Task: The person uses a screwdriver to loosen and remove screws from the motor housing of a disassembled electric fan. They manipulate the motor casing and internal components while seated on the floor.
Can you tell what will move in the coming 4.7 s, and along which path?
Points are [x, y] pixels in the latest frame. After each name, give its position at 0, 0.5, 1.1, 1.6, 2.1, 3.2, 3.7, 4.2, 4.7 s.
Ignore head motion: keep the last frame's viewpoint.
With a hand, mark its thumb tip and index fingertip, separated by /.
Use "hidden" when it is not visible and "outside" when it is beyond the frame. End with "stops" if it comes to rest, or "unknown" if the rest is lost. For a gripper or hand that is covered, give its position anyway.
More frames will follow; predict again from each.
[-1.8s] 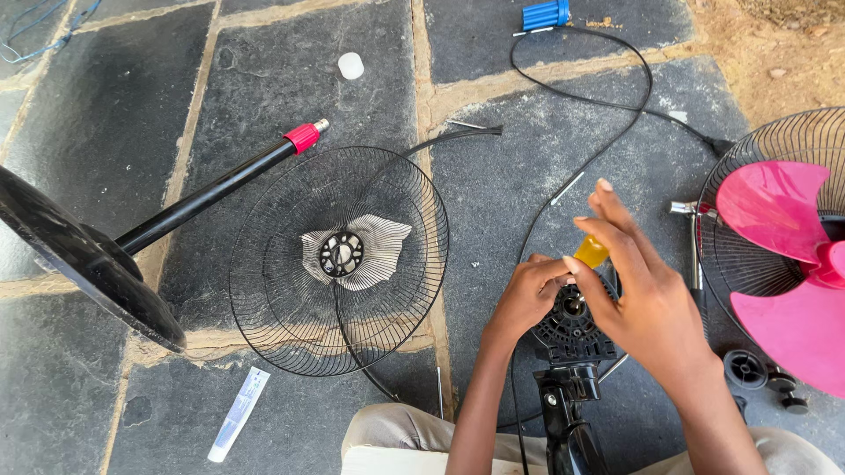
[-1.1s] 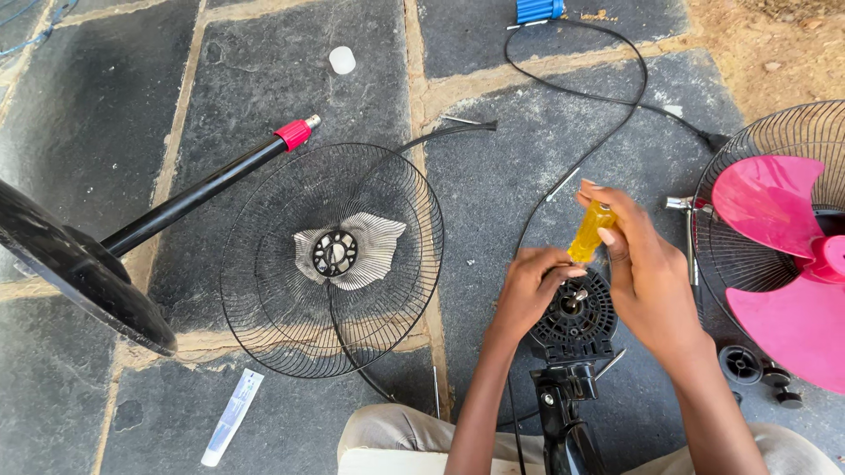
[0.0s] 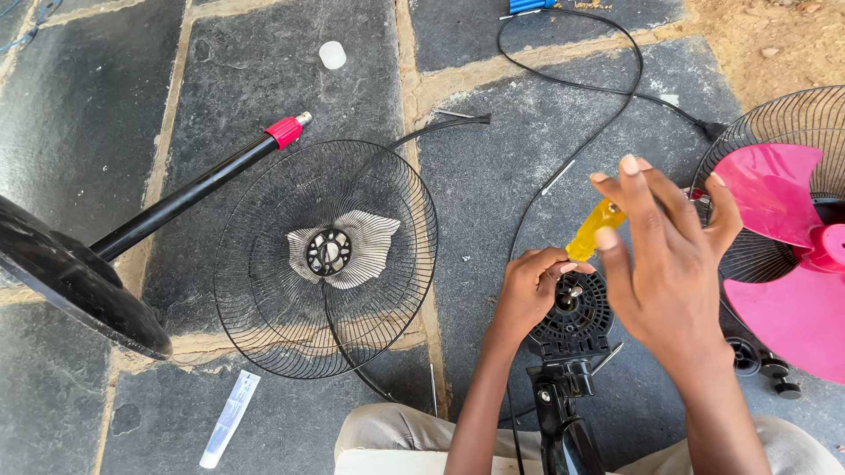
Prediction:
yellow-handled screwdriver: [584, 245] [576, 243] [576, 253] [576, 248] hidden [559, 251] [563, 249] [575, 254] [569, 258]
left hand: [569, 260]/[575, 259] [564, 261]/[556, 261] [567, 259]/[559, 253] [553, 260]/[561, 253] [549, 260]/[535, 255] [577, 268]/[546, 261] [556, 259]/[550, 258] [570, 270]/[551, 265] [556, 274]/[554, 267]
right hand: [608, 225]/[633, 160] [621, 240]/[678, 141] [506, 231]/[515, 160] [508, 224]/[513, 152] [484, 234]/[494, 206] [540, 218]/[584, 210] [562, 269]/[554, 230] [578, 253]/[611, 226] [586, 269]/[610, 214]

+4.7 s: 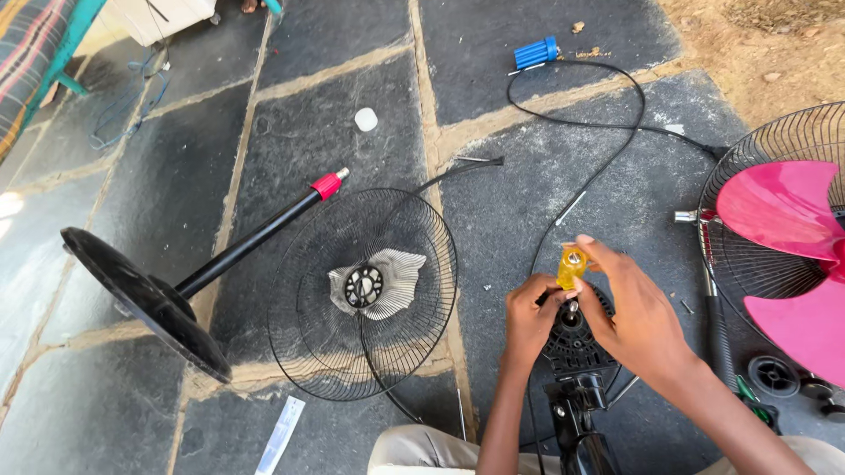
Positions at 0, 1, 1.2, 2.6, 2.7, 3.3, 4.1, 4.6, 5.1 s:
yellow-handled screwdriver: [569, 276] [578, 270] [566, 273] [484, 275] [483, 275] [476, 285] stops
left hand: [566, 292]/[562, 286] [566, 290]/[571, 282] [570, 294]/[563, 286] [541, 281]/[528, 281] [541, 281]/[528, 280] [533, 282]/[523, 279] stops
right hand: [577, 284]/[586, 233] [590, 273]/[584, 237] [579, 280]/[564, 241] [585, 302]/[565, 297] [587, 301]/[566, 297] [585, 309]/[563, 293] [588, 308]/[559, 294] [581, 300]/[555, 290] [591, 299]/[562, 291]

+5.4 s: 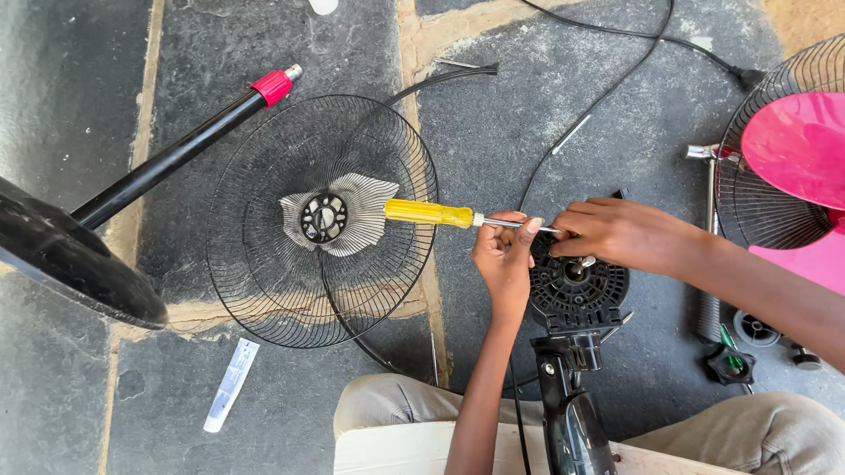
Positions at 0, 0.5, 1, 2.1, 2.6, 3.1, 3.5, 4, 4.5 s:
yellow-handled screwdriver: [469, 218] [470, 217] [465, 220] [449, 228] [433, 220] [574, 180] [714, 189] [646, 199] [636, 208]
black fan motor housing with neck: [578, 282] [578, 282] [578, 282] [578, 282] [578, 282] [578, 282] [578, 282] [597, 292] [592, 290]
left hand: [535, 222]/[522, 218] [536, 224]/[522, 219] [529, 224]/[516, 220] [505, 225]/[495, 223] [476, 223]/[481, 220] [523, 230]/[552, 206] [547, 255]/[527, 220] [567, 252]/[573, 233] [560, 247]/[570, 233]
right hand: [594, 252]/[557, 250] [589, 256]/[553, 250] [582, 247]/[558, 243] [586, 259]/[550, 250] [588, 248]/[586, 213] [691, 280]/[769, 137] [785, 144]/outside [664, 168]/[699, 117] [654, 184]/[697, 136]

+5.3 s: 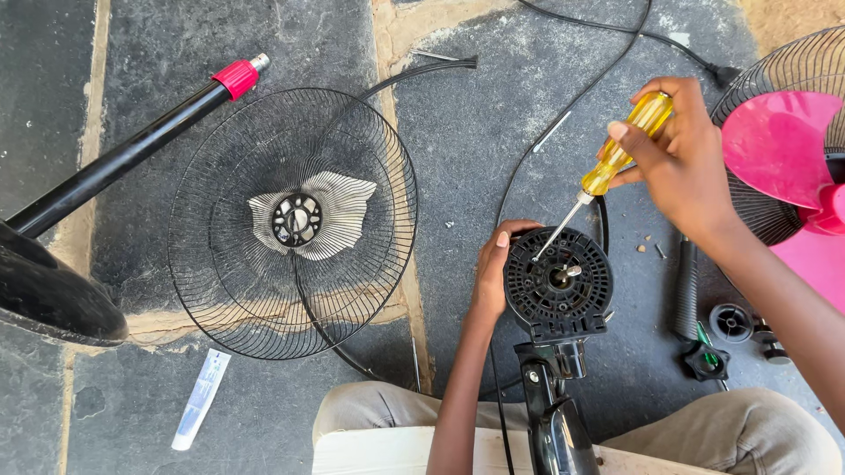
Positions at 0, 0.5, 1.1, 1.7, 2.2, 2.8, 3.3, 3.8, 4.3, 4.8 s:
yellow-handled screwdriver: [599, 177] [595, 175] [599, 205] [592, 196] [587, 194] [660, 171] [569, 266] [565, 240] [560, 246] [775, 155]
left hand: [503, 234]/[537, 231] [504, 232]/[539, 231] [506, 234]/[538, 231] [508, 234]/[539, 231] [514, 237]/[539, 230] [519, 240]/[540, 231] [521, 251]/[546, 230] [520, 249]/[543, 228] [520, 252]/[545, 231] [511, 253]/[540, 232]
right hand: [616, 127]/[640, 96] [609, 124]/[625, 101] [629, 166]/[663, 128] [611, 153]/[634, 119] [605, 145]/[618, 120] [716, 111]/[750, 88] [564, 281]/[585, 239] [561, 244]/[587, 197] [556, 261]/[581, 217] outside

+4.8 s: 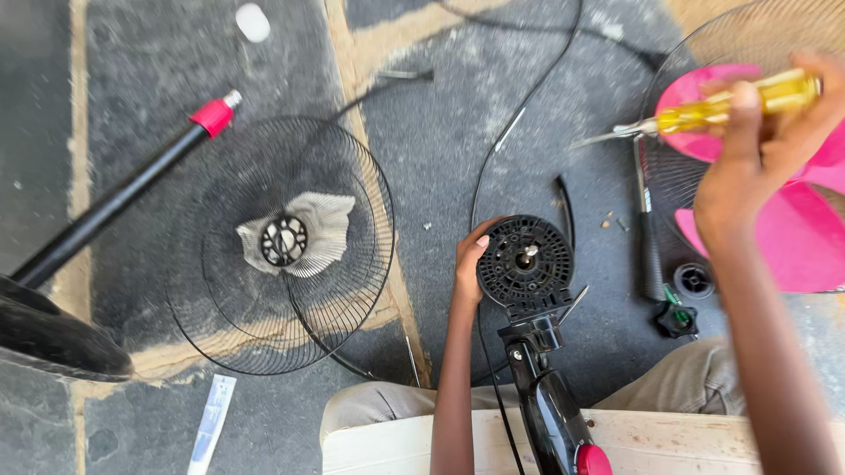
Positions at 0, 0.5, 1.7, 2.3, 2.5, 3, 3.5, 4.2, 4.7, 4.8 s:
yellow-handled screwdriver: [681, 119] [651, 200] [594, 239] [574, 259] [582, 254] stops
black fan motor housing with neck: [526, 268] [519, 267] [500, 271] [495, 271] [499, 272] [495, 269] [499, 264] [499, 270] [475, 267] [472, 268]
thin metal screwdriver shaft: [572, 307] [572, 307] [572, 307] [572, 307] [572, 307] [577, 320] [564, 296] [567, 311] [552, 304] [550, 302]
left hand: [484, 241]/[508, 219] [487, 265]/[471, 256] [524, 345]/[476, 326] [524, 348]/[476, 328] [530, 352]/[475, 323] [529, 349]/[471, 319] [532, 347]/[473, 318] [430, 253]/[440, 251] [441, 222]/[458, 227] [442, 228]/[455, 232]
right hand: [747, 115]/[799, 89] [715, 195]/[727, 200] [649, 245]/[634, 246] [568, 300]/[582, 318] [553, 307]/[556, 315] [562, 309]/[573, 315] [552, 297]/[559, 282] [550, 299]/[556, 299] [541, 303]/[545, 300] [542, 303]/[545, 300]

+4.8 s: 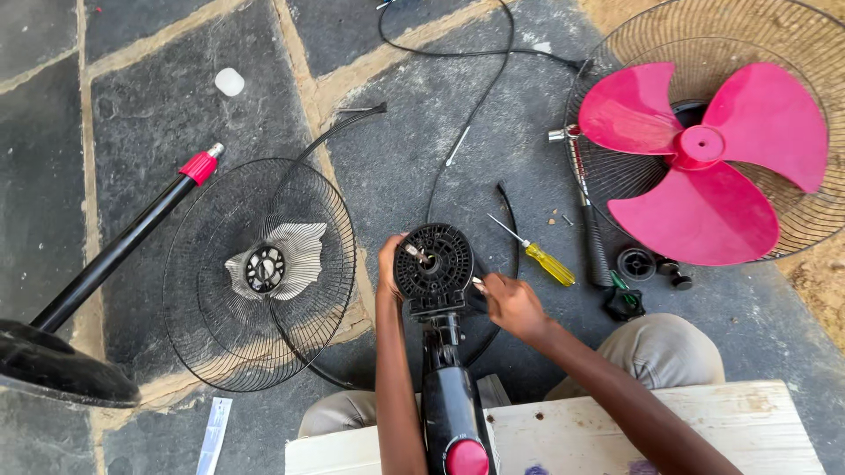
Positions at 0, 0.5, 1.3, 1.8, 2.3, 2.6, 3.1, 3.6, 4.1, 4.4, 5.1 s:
black fan motor housing with neck: [434, 269] [441, 273] [446, 282] [506, 283] [515, 281] [521, 276] [525, 275] [528, 276] [526, 277] stops
thin metal screwdriver shaft: [485, 289] [483, 280] [487, 297] [548, 204] [475, 166] [430, 178] [416, 158] [417, 174] [418, 190] [384, 162] [439, 186]
left hand: [401, 236]/[414, 239] [407, 240]/[419, 246] [413, 246]/[427, 246] [465, 239]/[490, 239] [468, 233]/[498, 234] [470, 230]/[500, 229] [475, 229]/[504, 229] [476, 233]/[503, 232] stops
right hand: [489, 292]/[490, 289] [485, 285]/[490, 289] [496, 294]/[506, 287] [574, 231]/[569, 222] [531, 231]/[533, 221] [518, 237]/[508, 229] [487, 234]/[500, 226] [496, 249]/[486, 229] [478, 216]/[485, 222] [482, 220]/[483, 216] [501, 223]/[496, 232]

